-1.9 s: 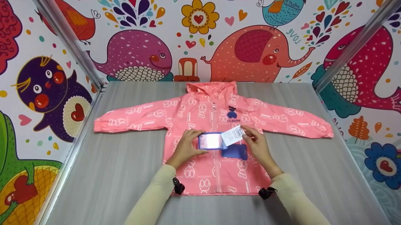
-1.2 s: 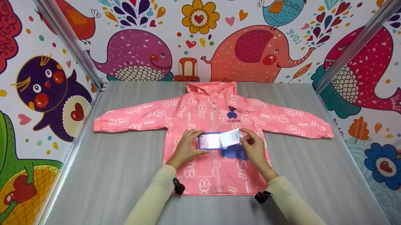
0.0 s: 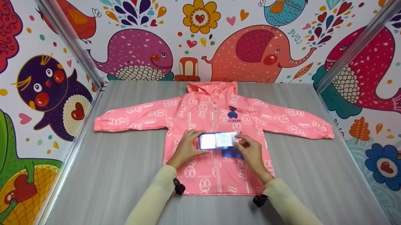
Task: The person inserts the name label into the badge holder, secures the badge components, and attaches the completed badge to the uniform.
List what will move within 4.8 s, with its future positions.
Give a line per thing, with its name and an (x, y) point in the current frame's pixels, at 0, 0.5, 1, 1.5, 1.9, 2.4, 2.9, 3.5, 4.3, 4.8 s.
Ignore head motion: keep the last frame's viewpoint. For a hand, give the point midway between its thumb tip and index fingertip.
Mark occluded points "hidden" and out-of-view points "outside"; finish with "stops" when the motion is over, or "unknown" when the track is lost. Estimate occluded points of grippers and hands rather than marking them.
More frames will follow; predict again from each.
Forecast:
white printed name label: (226, 139) (223, 140) (222, 140) (220, 140) (219, 140) (218, 141) (218, 141) (216, 141) (212, 141) (212, 141)
right hand: (234, 142) (232, 143) (230, 143) (227, 143) (226, 143) (225, 144) (224, 145) (225, 143) (241, 151) (242, 154)

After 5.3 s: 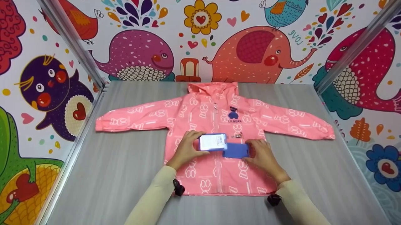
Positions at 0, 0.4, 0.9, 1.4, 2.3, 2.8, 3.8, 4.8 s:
blue badge back cover: (236, 151) (237, 149) (236, 149) (238, 141) (234, 139) (234, 140) stops
right hand: (244, 154) (245, 152) (246, 147) (248, 140) (245, 137) (244, 138) (244, 138) (241, 143)

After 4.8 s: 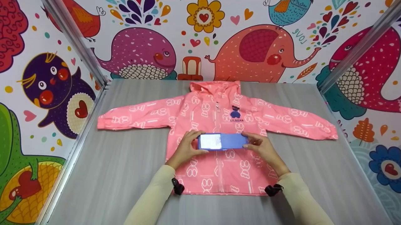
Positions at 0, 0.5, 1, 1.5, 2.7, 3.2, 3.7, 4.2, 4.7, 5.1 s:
blue badge back cover: (234, 141) (235, 141) (236, 142) (235, 142) (230, 142) (226, 142) (224, 142) (223, 141) (223, 141) (220, 142)
right hand: (243, 142) (244, 142) (244, 142) (245, 142) (238, 142) (234, 142) (232, 143) (234, 143) (233, 144) (229, 144)

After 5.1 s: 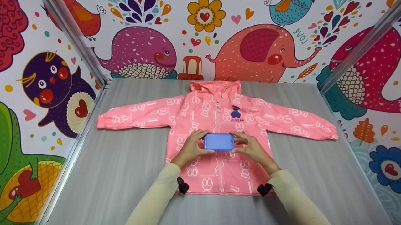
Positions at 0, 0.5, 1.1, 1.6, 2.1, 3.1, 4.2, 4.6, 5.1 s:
right hand: (230, 144) (229, 144) (229, 144) (228, 143) (227, 140) (239, 133) (241, 138) stops

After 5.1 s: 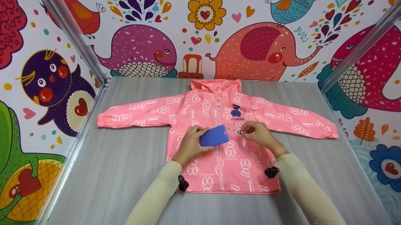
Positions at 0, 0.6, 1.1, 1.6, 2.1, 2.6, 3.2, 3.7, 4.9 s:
metal badge clip with clear strap: (239, 132) (239, 130) (239, 129) (238, 129) (238, 129) (235, 129) (233, 128) (231, 127) (229, 129)
left hand: (211, 140) (211, 140) (211, 140) (212, 140) (212, 140) (211, 141) (213, 139) (216, 138) (219, 134)
right hand: (241, 137) (241, 133) (240, 129) (240, 129) (237, 129) (234, 129) (233, 128) (232, 127) (230, 126)

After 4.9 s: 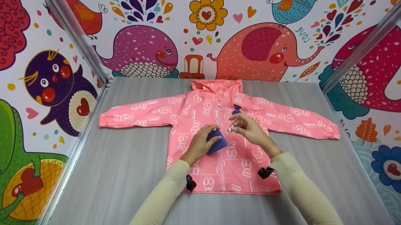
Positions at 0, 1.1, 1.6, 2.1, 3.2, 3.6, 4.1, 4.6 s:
blue badge holder frame with clear window: (216, 141) (218, 142) (219, 141) (220, 141) (221, 137) (220, 138) (219, 132) (219, 131)
blue badge back cover: (216, 141) (218, 142) (219, 141) (220, 141) (221, 137) (220, 138) (219, 132) hidden
metal badge clip with clear strap: (230, 129) (227, 128) (226, 127) (225, 127) (228, 122) (229, 122) (228, 120) (230, 118)
right hand: (231, 127) (227, 127) (226, 126) (225, 126) (228, 122) (229, 122) (229, 119) (231, 116)

